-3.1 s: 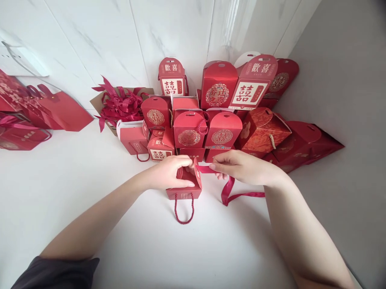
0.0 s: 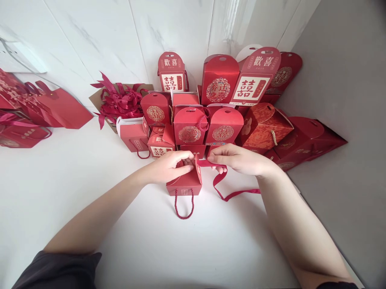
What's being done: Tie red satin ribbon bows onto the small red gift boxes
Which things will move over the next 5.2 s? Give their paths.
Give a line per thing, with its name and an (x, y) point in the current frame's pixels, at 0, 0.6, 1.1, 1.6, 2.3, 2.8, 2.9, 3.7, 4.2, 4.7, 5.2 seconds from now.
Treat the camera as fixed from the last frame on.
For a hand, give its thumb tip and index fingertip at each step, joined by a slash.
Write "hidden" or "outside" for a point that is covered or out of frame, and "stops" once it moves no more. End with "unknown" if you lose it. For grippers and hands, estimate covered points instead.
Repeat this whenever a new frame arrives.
small red gift box with cord handle: (185, 179) (184, 179) (185, 179) (185, 183) (186, 182) (186, 180) (184, 180) (183, 177) (178, 177) (179, 177) (176, 177)
red satin ribbon: (218, 178) (205, 182) (205, 179) (201, 180) (189, 169) (174, 163) (173, 164) (174, 163) (176, 161) (177, 163) (201, 145)
left hand: (195, 167)/(197, 168) (189, 156)/(186, 163) (181, 169)/(179, 155) (177, 170)/(180, 159) (178, 158)/(168, 168) (121, 112)/(122, 125) (115, 109)/(120, 123) (87, 105)/(91, 120) (61, 84)/(75, 108) (86, 98)/(73, 95) (205, 105)/(211, 126)
right hand: (209, 159)/(218, 170) (199, 153)/(190, 151) (192, 165)/(200, 173) (187, 167)/(193, 176) (186, 160)/(192, 172) (210, 165)/(212, 178) (209, 179)/(211, 184) (236, 143)/(222, 143) (256, 147)/(239, 147) (256, 162)/(250, 162) (215, 119)/(212, 139)

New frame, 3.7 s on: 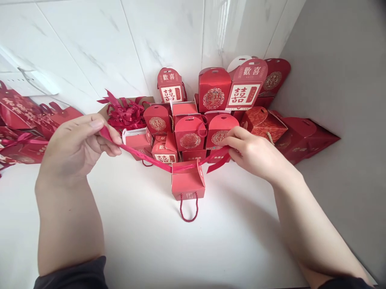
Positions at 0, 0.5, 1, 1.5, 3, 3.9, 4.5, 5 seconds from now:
red satin ribbon: (178, 169) (180, 167) (181, 169) (200, 152) (215, 139) (208, 140) stops
left hand: (102, 124)/(106, 136) (85, 112)/(96, 129) (104, 120)/(94, 119) (200, 120)/(207, 135) (213, 120)/(218, 139) (211, 119)/(218, 132) (216, 122)/(221, 137) (213, 120)/(216, 140)
right hand: (234, 147)/(221, 147) (251, 149)/(235, 151) (252, 163)/(246, 164) (210, 129)/(209, 146) (228, 112)/(224, 129) (238, 110)/(219, 125) (224, 123)/(223, 134) (225, 122)/(223, 139)

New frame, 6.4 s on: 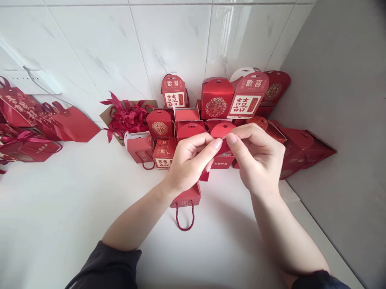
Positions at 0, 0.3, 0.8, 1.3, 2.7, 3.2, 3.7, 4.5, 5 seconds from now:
small red gift box with cord handle: (186, 194) (186, 194) (185, 190) (216, 189) (211, 195) (211, 195) (215, 206) (212, 200) (206, 201)
red satin ribbon: (214, 154) (216, 153) (212, 150) (224, 140) (236, 144) (235, 143) (237, 150) (225, 164) (187, 191)
left hand: (222, 142)/(215, 159) (222, 140)/(216, 158) (221, 143)/(217, 157) (229, 163)/(224, 158) (217, 193)/(219, 187) (216, 191)/(216, 190) (220, 204)/(217, 200) (216, 200)/(220, 197) (209, 195)/(211, 200)
right hand: (229, 136)/(229, 148) (236, 131)/(230, 146) (236, 126)/(235, 135) (244, 99)/(244, 108) (255, 104)/(253, 113) (253, 99)/(245, 109) (262, 104)/(250, 119) (231, 126)/(236, 135) (213, 182)/(206, 184)

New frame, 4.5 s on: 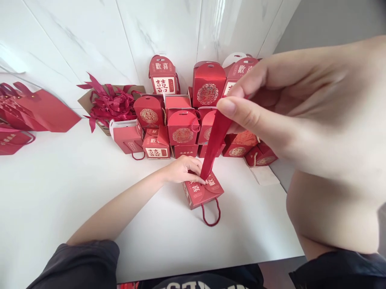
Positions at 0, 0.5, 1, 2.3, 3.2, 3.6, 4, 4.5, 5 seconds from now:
red satin ribbon: (214, 144) (177, 179) (178, 180) (200, 183) (200, 178) (199, 175) (203, 176) (199, 176) (196, 173)
left hand: (205, 186)/(209, 183) (199, 182)/(201, 186) (198, 177)/(196, 177) (191, 176)/(201, 183) (192, 177)/(199, 178) (205, 174)/(200, 173) (200, 176)/(200, 182) (202, 182)/(203, 184) (210, 173)/(205, 184)
right hand: (221, 104)/(226, 115) (202, 169)/(196, 171) (196, 189)/(196, 185) unknown

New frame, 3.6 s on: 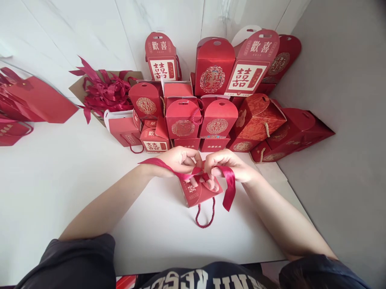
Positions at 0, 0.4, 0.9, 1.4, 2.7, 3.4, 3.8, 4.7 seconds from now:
small red gift box with cord handle: (200, 187) (201, 189) (205, 188) (205, 187) (203, 187) (204, 188) (202, 177) (201, 178)
red satin ribbon: (199, 173) (203, 174) (199, 174) (196, 171) (194, 176) (202, 181) (196, 176) (197, 174)
left hand: (205, 172)/(200, 170) (201, 174)/(200, 180) (203, 181)/(204, 182) (211, 171)/(205, 183) (203, 172)/(207, 173) (199, 175)/(205, 176) (199, 163)/(202, 165) (199, 164)/(199, 169)
right hand: (211, 174)/(215, 180) (207, 182)/(199, 179) (203, 167)/(196, 168) (211, 159)/(205, 158) (211, 198)/(210, 201) (214, 173)/(208, 173) (209, 164)/(203, 165) (214, 166)/(212, 165)

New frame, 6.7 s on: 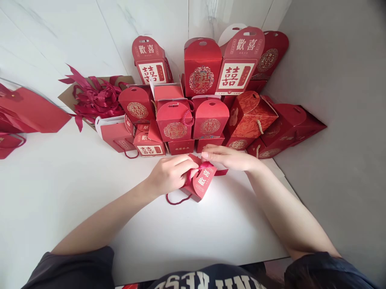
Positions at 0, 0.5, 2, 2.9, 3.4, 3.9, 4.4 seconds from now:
left hand: (193, 168)/(197, 171) (192, 167)/(196, 169) (190, 169)/(191, 174) (195, 167)/(186, 177) (190, 171)/(180, 181) (193, 169)/(186, 178) (189, 169)/(177, 176)
right hand: (200, 155)/(207, 167) (202, 167)/(207, 165) (201, 173)/(203, 176) (201, 167)/(210, 176) (202, 169)/(214, 176) (202, 170)/(214, 176) (208, 170)/(223, 173)

